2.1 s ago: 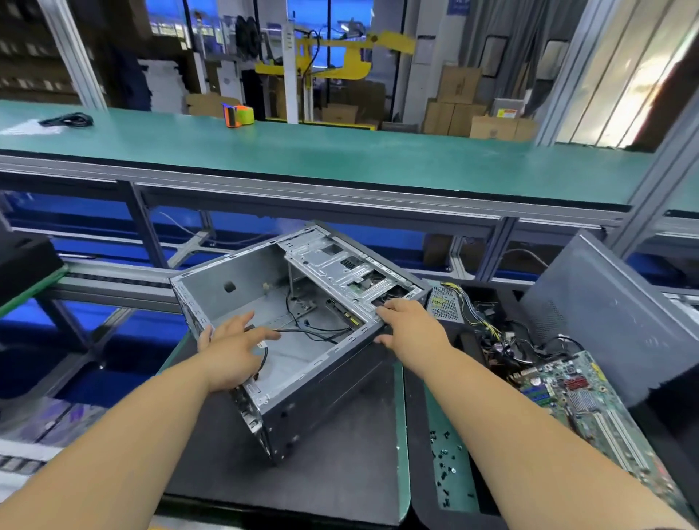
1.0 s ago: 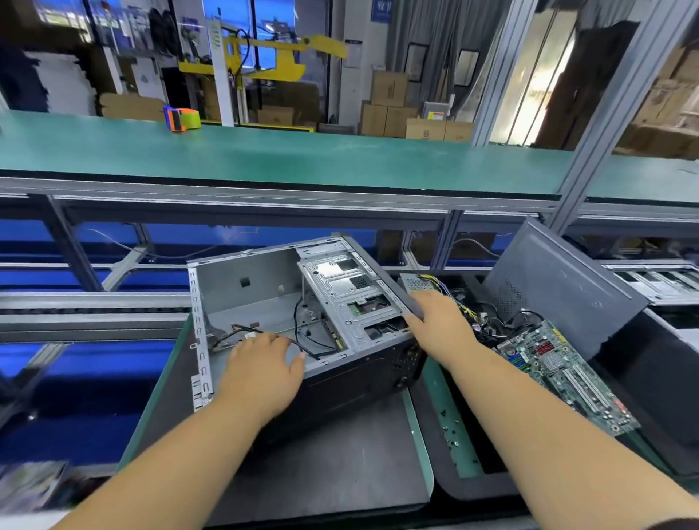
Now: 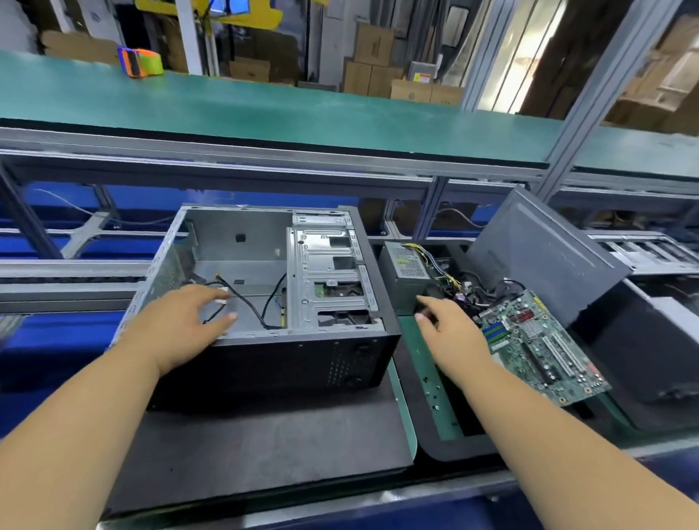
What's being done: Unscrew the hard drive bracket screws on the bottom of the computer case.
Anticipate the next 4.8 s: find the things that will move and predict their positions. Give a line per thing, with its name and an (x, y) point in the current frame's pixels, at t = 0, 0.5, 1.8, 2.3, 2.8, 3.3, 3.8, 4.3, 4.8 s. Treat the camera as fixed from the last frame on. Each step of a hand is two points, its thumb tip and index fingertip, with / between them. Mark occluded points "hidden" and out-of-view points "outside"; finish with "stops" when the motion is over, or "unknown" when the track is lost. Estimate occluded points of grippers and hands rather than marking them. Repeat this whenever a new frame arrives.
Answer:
yellow and black screwdriver: hidden (498, 409) (379, 249) (360, 242) (338, 239) (333, 235) (333, 239) (333, 235) (333, 233)
left hand: (235, 314)/(230, 294) (348, 300)/(352, 277) (311, 282)/(314, 262) (330, 288)/(333, 274) (332, 283)/(332, 275) stops
right hand: (418, 313)/(417, 297) (477, 381)/(486, 358) (385, 256)/(382, 244) (358, 225)/(368, 232) (333, 223)/(344, 228) (330, 228)/(324, 210) (332, 202)/(331, 216) (329, 196)/(334, 209) (339, 189)/(325, 209)

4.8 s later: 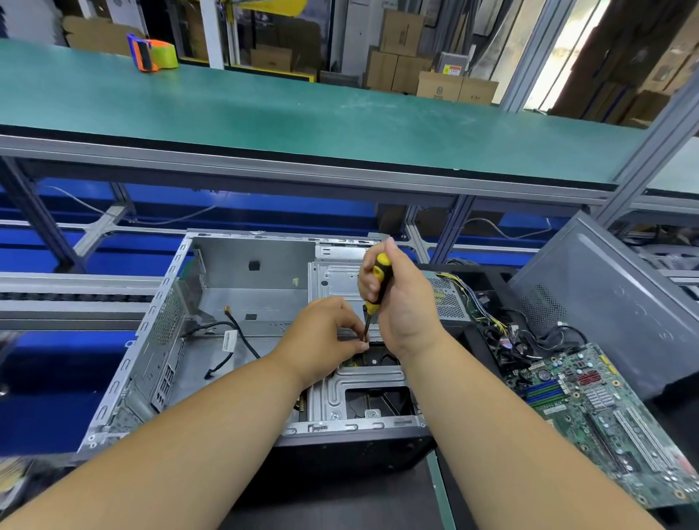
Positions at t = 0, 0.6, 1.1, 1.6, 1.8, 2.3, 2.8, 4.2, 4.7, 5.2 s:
right hand: (383, 241)/(365, 268) (393, 241)/(372, 269) (383, 248)/(366, 266) (384, 243)/(376, 265) (383, 250)/(376, 267) (384, 242)/(363, 265) (388, 252)/(369, 268) (382, 249)/(379, 268) (388, 247)/(356, 259) (374, 252)/(360, 267)

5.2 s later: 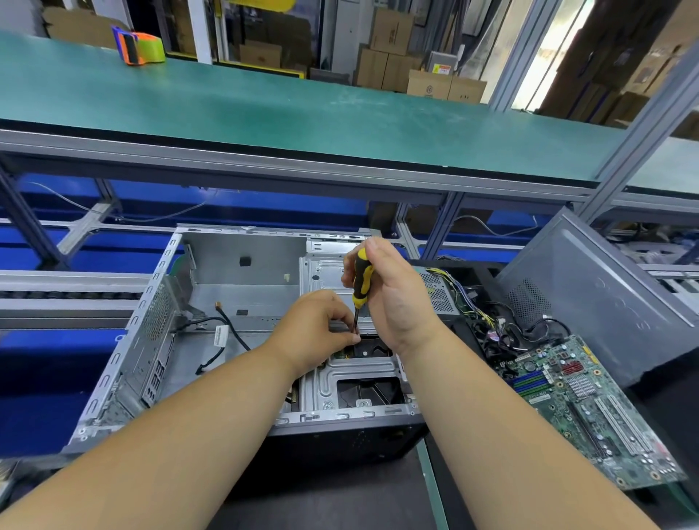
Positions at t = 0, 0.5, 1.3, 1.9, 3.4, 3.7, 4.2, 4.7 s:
right hand: (364, 245)/(350, 260) (390, 233)/(368, 255) (370, 242)/(351, 254) (379, 245)/(366, 257) (380, 238)/(369, 260) (380, 249)/(366, 257) (389, 244)/(362, 257) (386, 245)/(362, 259)

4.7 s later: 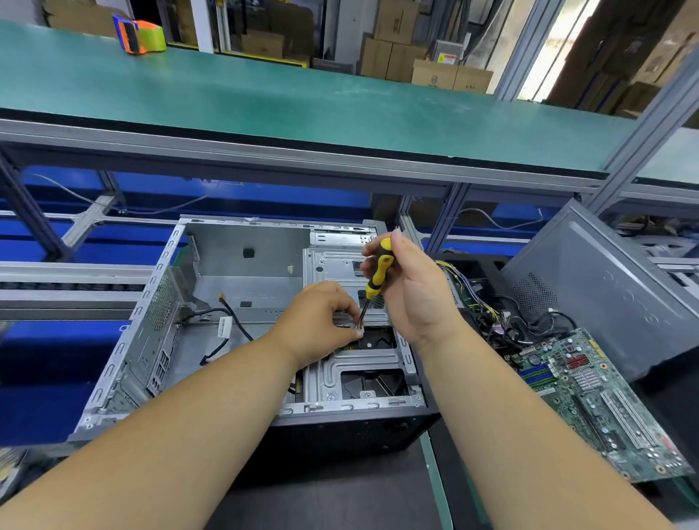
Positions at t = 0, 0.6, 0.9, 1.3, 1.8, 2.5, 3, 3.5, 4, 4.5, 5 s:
right hand: (392, 235)/(367, 249) (401, 228)/(366, 252) (381, 238)/(367, 252) (387, 234)/(368, 244) (384, 234)/(370, 250) (383, 236)/(373, 251) (392, 230)/(371, 246) (384, 231)/(365, 247) (396, 232)/(374, 245) (369, 230)/(392, 261) (383, 266)/(387, 257)

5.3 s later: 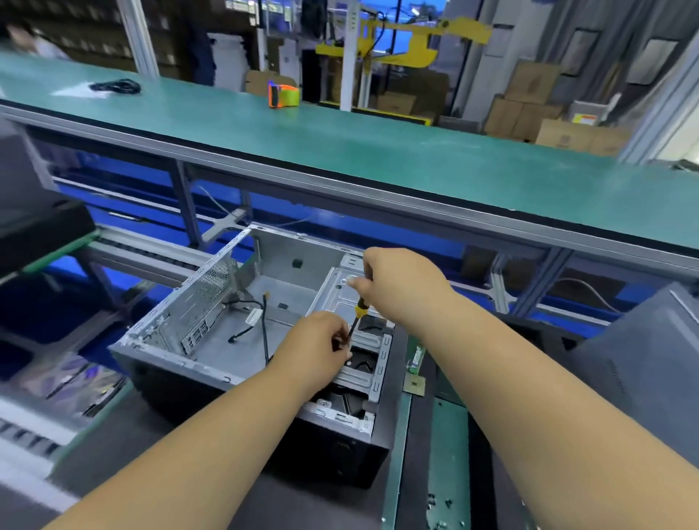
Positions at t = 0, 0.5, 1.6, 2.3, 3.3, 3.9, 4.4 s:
open black and silver computer case: (270, 344) (270, 344) (270, 344) (279, 349) (260, 347) (281, 353) (287, 351)
yellow and black screwdriver: (363, 306) (359, 305) (359, 301) (370, 298) (282, 359) (349, 309) (353, 333)
left hand: (350, 350)/(348, 341) (347, 347)/(348, 340) (346, 346)/(348, 339) (273, 352)/(243, 328) (221, 343)/(225, 335) (211, 354)/(163, 318) (229, 341)/(189, 293)
right hand: (347, 274)/(371, 276) (349, 285)/(362, 280) (355, 273)/(359, 266) (389, 290)/(392, 288) (301, 365)/(298, 368) (375, 301)/(369, 302) (377, 327)/(375, 338)

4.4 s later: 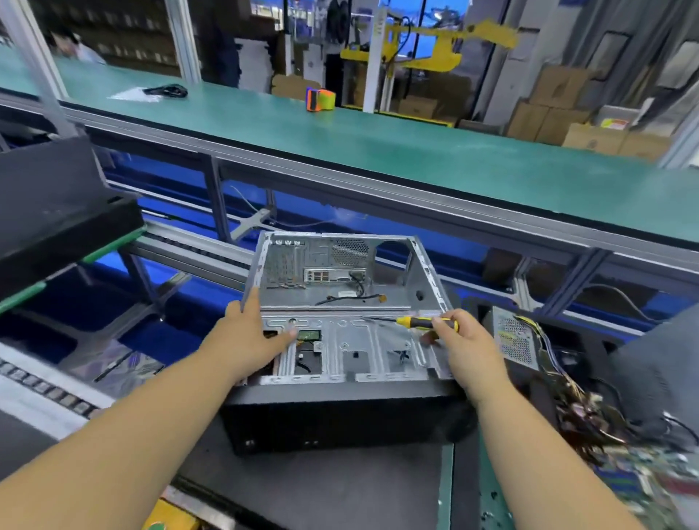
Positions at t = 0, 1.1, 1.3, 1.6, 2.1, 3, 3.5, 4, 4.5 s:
yellow and black screwdriver: (412, 322) (327, 297) (323, 293) (321, 294) (321, 295) (317, 291) (320, 291) (316, 291) (312, 292)
left hand: (297, 327)/(256, 282) (311, 342)/(313, 331) (311, 342)/(314, 332) (312, 341)/(315, 329) stops
right hand: (436, 317)/(433, 327) (331, 274)/(339, 284) (328, 266)/(338, 279) (323, 268)/(334, 279) (322, 268)/(335, 277) (323, 276)/(315, 263) (316, 268)/(323, 261) (310, 270)/(324, 270) (314, 275)/(309, 273)

